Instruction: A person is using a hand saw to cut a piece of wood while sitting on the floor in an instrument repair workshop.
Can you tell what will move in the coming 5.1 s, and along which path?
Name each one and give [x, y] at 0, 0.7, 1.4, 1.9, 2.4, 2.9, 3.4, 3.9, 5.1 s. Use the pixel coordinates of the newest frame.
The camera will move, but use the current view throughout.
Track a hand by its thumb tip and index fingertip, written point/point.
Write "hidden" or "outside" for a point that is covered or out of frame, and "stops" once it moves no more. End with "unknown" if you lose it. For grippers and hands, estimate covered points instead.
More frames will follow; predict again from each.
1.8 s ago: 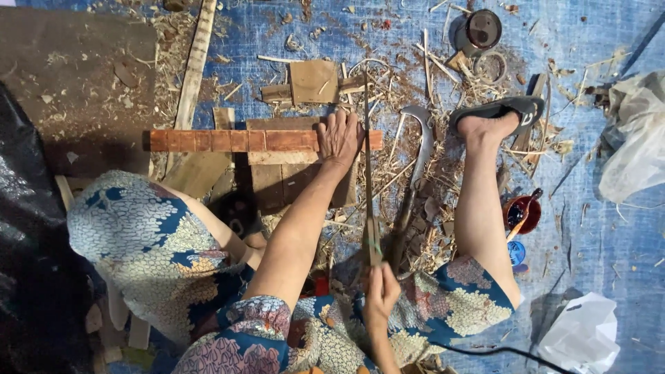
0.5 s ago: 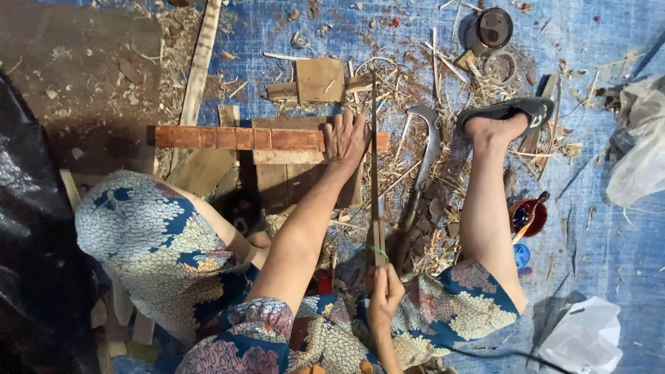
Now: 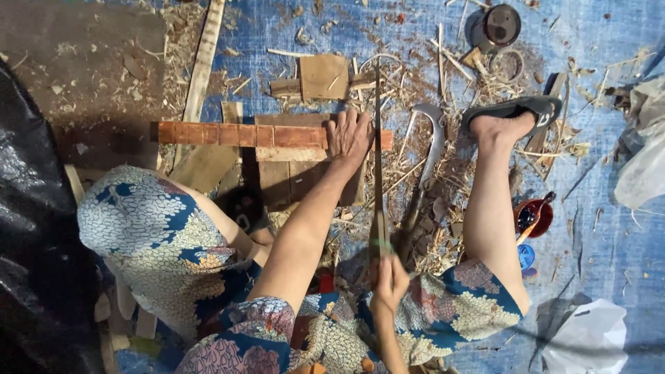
hand saw with wooden handle: [378, 177] [380, 149] [379, 183] [378, 172] [381, 167] [402, 203] [399, 219] [391, 215] [386, 223]
reddish wooden fretboard: [275, 136] [277, 134] [276, 130] [273, 132] [275, 132] [297, 142] [302, 159] [302, 159] [295, 156]
left hand: [370, 126]/[363, 118] [365, 123]/[365, 116] [365, 118]/[364, 113] [368, 117]/[362, 120] [369, 115]/[364, 116] [344, 122]/[338, 118] [301, 191]/[304, 189] [282, 198]/[262, 196] [347, 161]/[349, 154]
right hand: [382, 258]/[371, 265] [380, 229]/[371, 230] [382, 268]/[372, 276] [387, 248]/[374, 264] [388, 250]/[373, 265] [400, 273]/[393, 279] [394, 276]/[384, 282] [384, 268]/[376, 274] [369, 288]/[369, 285]

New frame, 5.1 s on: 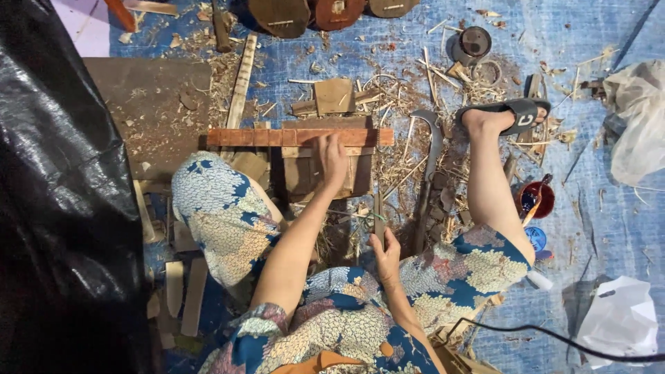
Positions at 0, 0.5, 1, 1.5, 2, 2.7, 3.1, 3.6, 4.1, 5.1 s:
hand saw with wooden handle: [376, 177] [377, 164] [377, 141] [377, 128] [377, 143] [377, 124] [378, 115] [378, 131] [380, 152] [378, 114]
left hand: [342, 142]/[343, 136] [364, 120]/[364, 116] [365, 117]/[364, 115] [368, 119]/[364, 120] [367, 117]/[365, 119] [366, 118]/[364, 118] [369, 116]/[366, 118] [369, 116]/[365, 118] [367, 114]/[365, 114] [369, 118]/[367, 120]
right hand: [369, 233]/[369, 234] [375, 221]/[372, 223] [380, 206]/[375, 212] [381, 185]/[377, 198] [381, 201]/[374, 217] [385, 184]/[378, 196] [384, 174]/[378, 193] [387, 192]/[381, 211] [387, 219]/[380, 227] [383, 173]/[378, 192]

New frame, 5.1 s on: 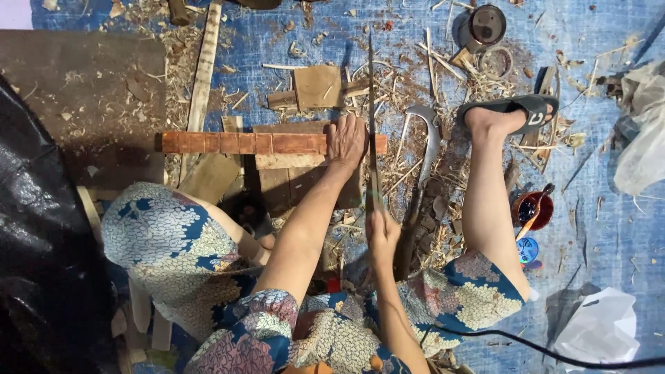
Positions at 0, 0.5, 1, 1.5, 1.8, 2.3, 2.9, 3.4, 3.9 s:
hand saw with wooden handle: [372, 139] [372, 140] [371, 158] [372, 179] [371, 143] [371, 164] [373, 161] [373, 137] [373, 136]
right hand: [374, 211]/[368, 233] [375, 211]/[366, 229] [375, 231]/[367, 254] [373, 256]/[363, 245] [373, 214]/[366, 235] [377, 242]/[368, 263] [384, 232]/[375, 252] [376, 209]/[369, 220] [377, 206]/[369, 230]

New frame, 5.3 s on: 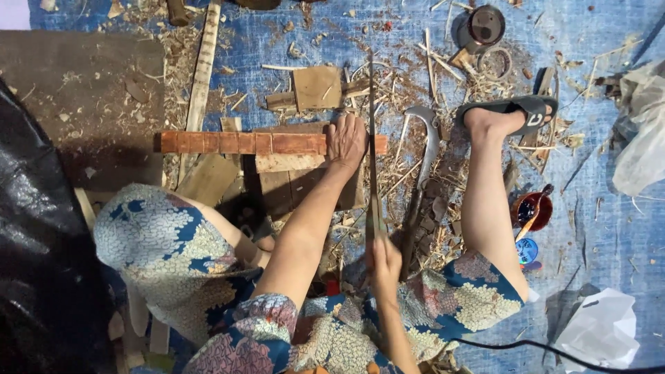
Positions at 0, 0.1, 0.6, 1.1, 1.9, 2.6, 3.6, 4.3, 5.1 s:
hand saw with wooden handle: [373, 163] [374, 180] [374, 167] [375, 143] [375, 161] [375, 166] [375, 164] [373, 150] [382, 181]
left hand: [363, 128]/[358, 130] [363, 128]/[359, 131] [364, 128]/[360, 131] [364, 127]/[359, 130] [364, 125]/[359, 128] [363, 124]/[359, 128] [363, 123]/[360, 127] [362, 121]/[358, 126] [307, 140]/[293, 119]
right hand: [375, 235]/[366, 258] [382, 254]/[370, 272] [378, 238]/[368, 261] [378, 212]/[369, 233] [382, 229]/[373, 250] [379, 240]/[367, 262] [383, 231]/[371, 255] [376, 226]/[366, 247] [385, 249]/[371, 258]

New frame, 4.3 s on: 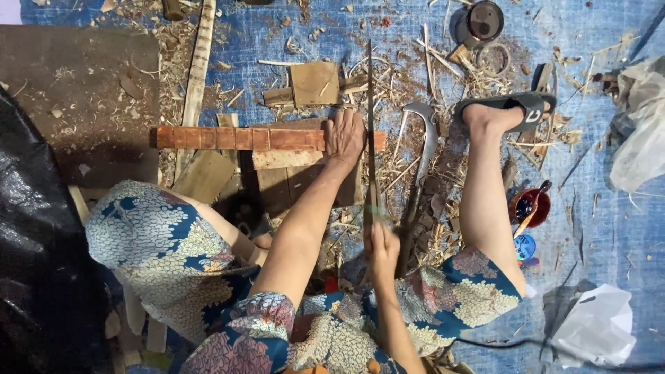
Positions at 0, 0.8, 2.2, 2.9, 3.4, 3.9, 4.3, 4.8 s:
hand saw with wooden handle: [371, 149] [380, 180] [381, 176] [383, 177] [373, 171] [373, 158] [375, 172] [375, 148]
reddish wooden fretboard: [271, 139] [281, 137] [285, 135] [285, 137] [275, 133] stops
left hand: [360, 121]/[356, 125] [305, 139]/[291, 118] [302, 156]/[292, 133] [317, 149]/[313, 132] [367, 118]/[360, 116] [358, 115]/[359, 111] [361, 115]/[358, 114] [364, 115]/[359, 120]
right hand: [374, 225]/[364, 246] [383, 248]/[368, 257] [389, 243]/[375, 241] [384, 252]/[373, 242] [362, 254]/[361, 239] [369, 234]/[371, 233] [372, 246]/[373, 246] [370, 213]/[373, 225]

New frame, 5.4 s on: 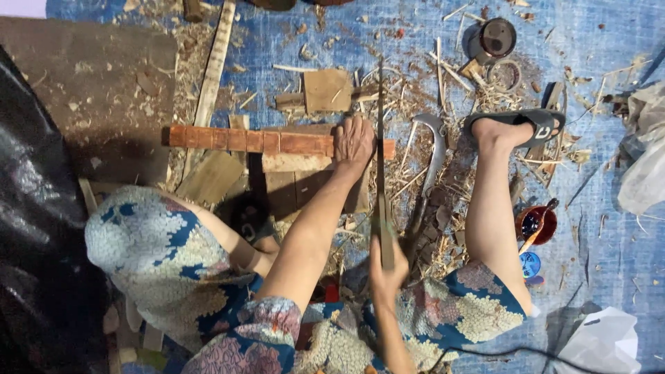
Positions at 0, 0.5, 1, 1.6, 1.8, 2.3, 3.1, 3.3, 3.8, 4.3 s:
hand saw with wooden handle: [380, 166] [382, 189] [382, 187] [383, 149] [381, 179] [380, 188] [382, 162] [382, 161] [382, 170] [382, 156]
right hand: [372, 236]/[370, 245] [375, 265]/[374, 261] [376, 264]/[375, 258] [373, 216]/[374, 225] [373, 252]/[372, 259] [372, 265]/[373, 262] [373, 233]/[372, 243] [377, 229]/[377, 240] [380, 239]/[377, 245] [377, 225]/[376, 235]

